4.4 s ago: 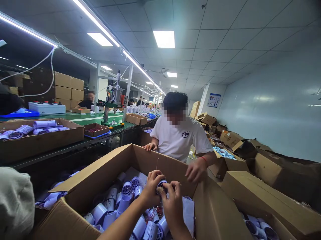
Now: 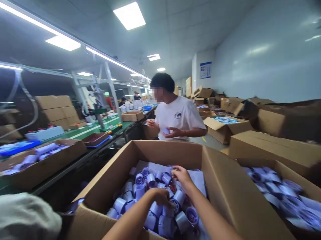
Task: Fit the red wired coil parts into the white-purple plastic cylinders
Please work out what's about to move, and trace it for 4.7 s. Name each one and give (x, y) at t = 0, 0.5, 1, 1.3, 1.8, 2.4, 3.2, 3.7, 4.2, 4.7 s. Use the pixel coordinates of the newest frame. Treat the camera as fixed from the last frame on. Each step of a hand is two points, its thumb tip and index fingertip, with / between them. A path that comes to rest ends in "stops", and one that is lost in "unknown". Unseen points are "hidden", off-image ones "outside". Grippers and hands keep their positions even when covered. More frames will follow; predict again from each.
red wired coil part: (174, 177) (170, 167) (174, 167) (179, 167) (175, 164) (174, 167) (170, 171) (172, 166) (171, 164) hidden
white-purple plastic cylinder: hidden hidden (163, 180) (163, 180) (163, 180) (160, 166) (164, 167) (164, 167) (163, 162) (165, 165)
left hand: (176, 202)/(171, 200) (170, 189)/(166, 183) unknown
right hand: (171, 172)/(172, 169) (169, 168)/(169, 163) (172, 164)/(172, 163) (176, 163)/(177, 164) (177, 163)/(174, 161) (176, 164)/(174, 164) (170, 168)/(169, 169) (171, 168)/(170, 163) (169, 166)/(168, 164) (167, 167)/(166, 167)

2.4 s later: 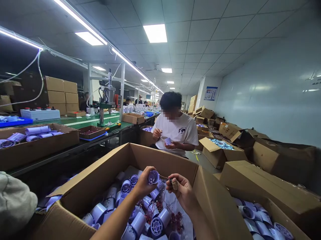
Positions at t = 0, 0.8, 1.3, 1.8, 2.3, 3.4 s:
red wired coil part: (170, 182) (164, 185) (166, 180) (166, 178) hidden hidden
left hand: (155, 184)/(157, 172) (161, 186)/(158, 173) (161, 189)/(160, 173) (150, 164)/(152, 160) (154, 166)/(162, 168) (157, 168)/(162, 176)
right hand: (173, 179)/(170, 179) (165, 182)/(162, 183) (165, 182)/(164, 177) (162, 180)/(162, 177) (160, 180)/(159, 180) (162, 184)/(157, 182)

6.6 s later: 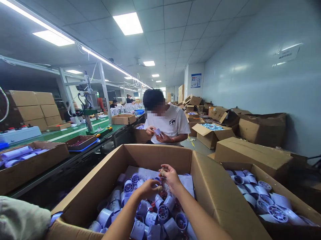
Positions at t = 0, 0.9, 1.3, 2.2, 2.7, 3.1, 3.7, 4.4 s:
white-purple plastic cylinder: hidden hidden hidden (152, 172) (154, 174) (154, 175) (154, 174) (156, 176)
left hand: (162, 190)/(162, 188) (159, 178)/(160, 175) (161, 179)/(159, 170) (159, 176)/(154, 166) (153, 185)/(156, 169) (154, 184)/(157, 171) (155, 183)/(158, 171) (157, 184)/(160, 173)
right hand: (159, 169)/(161, 167) (155, 177)/(155, 174) (155, 171)/(157, 172) (165, 168)/(163, 169) (166, 170)/(164, 173) (160, 176)/(159, 179) (156, 180)/(155, 174) (158, 176)/(158, 175)

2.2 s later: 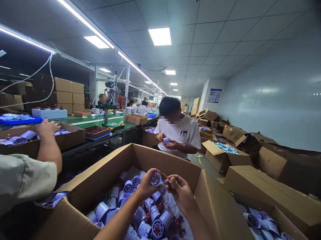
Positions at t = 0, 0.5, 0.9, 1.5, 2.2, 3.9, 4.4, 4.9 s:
red wired coil part: (168, 181) (170, 185) (163, 188) (162, 184) (164, 186) hidden hidden hidden
white-purple plastic cylinder: (155, 179) (157, 182) (157, 182) (157, 182) (160, 185) hidden hidden hidden
left hand: (162, 186)/(159, 173) (154, 193)/(160, 177) (155, 193)/(160, 179) (156, 192)/(162, 179) (158, 194)/(164, 183) (143, 199)/(147, 196) (149, 199)/(149, 196) (150, 200)/(151, 198)
right hand: (172, 179)/(169, 180) (173, 182)/(169, 184) (165, 186)/(163, 189) (159, 188)/(159, 182) (161, 185)/(162, 184) (152, 227)/(153, 212) (157, 237)/(152, 223) unknown

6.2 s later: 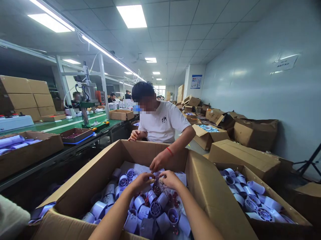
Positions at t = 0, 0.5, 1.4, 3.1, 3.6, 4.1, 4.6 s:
red wired coil part: (156, 179) (162, 173) (169, 169) (163, 163) (159, 165) (152, 172) (153, 172)
left hand: (155, 181)/(156, 181) (154, 181)/(154, 182) (154, 180)/(154, 182) (140, 158)/(145, 162) (153, 171)/(146, 160) (149, 171)/(149, 161) (148, 172)/(150, 162)
right hand: (160, 180)/(156, 179) (162, 172)/(159, 171) (170, 161)/(169, 165) (166, 163)/(165, 160) (160, 166)/(159, 163) (151, 175)/(151, 174) (151, 174)/(150, 173)

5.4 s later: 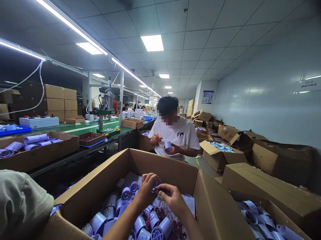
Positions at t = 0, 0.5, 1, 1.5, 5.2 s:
red wired coil part: (156, 189) (160, 186) (165, 188) hidden hidden
white-purple plastic cylinder: (155, 185) (157, 187) (159, 186) (163, 192) hidden
left hand: (153, 191)/(159, 179) (155, 191)/(161, 183) (158, 190)/(161, 182) (159, 194)/(165, 187) (146, 213)/(149, 205)
right hand: (155, 193)/(155, 191) (159, 190)/(156, 187) (159, 188)/(162, 186) (163, 197)/(160, 183) (160, 194)/(158, 191)

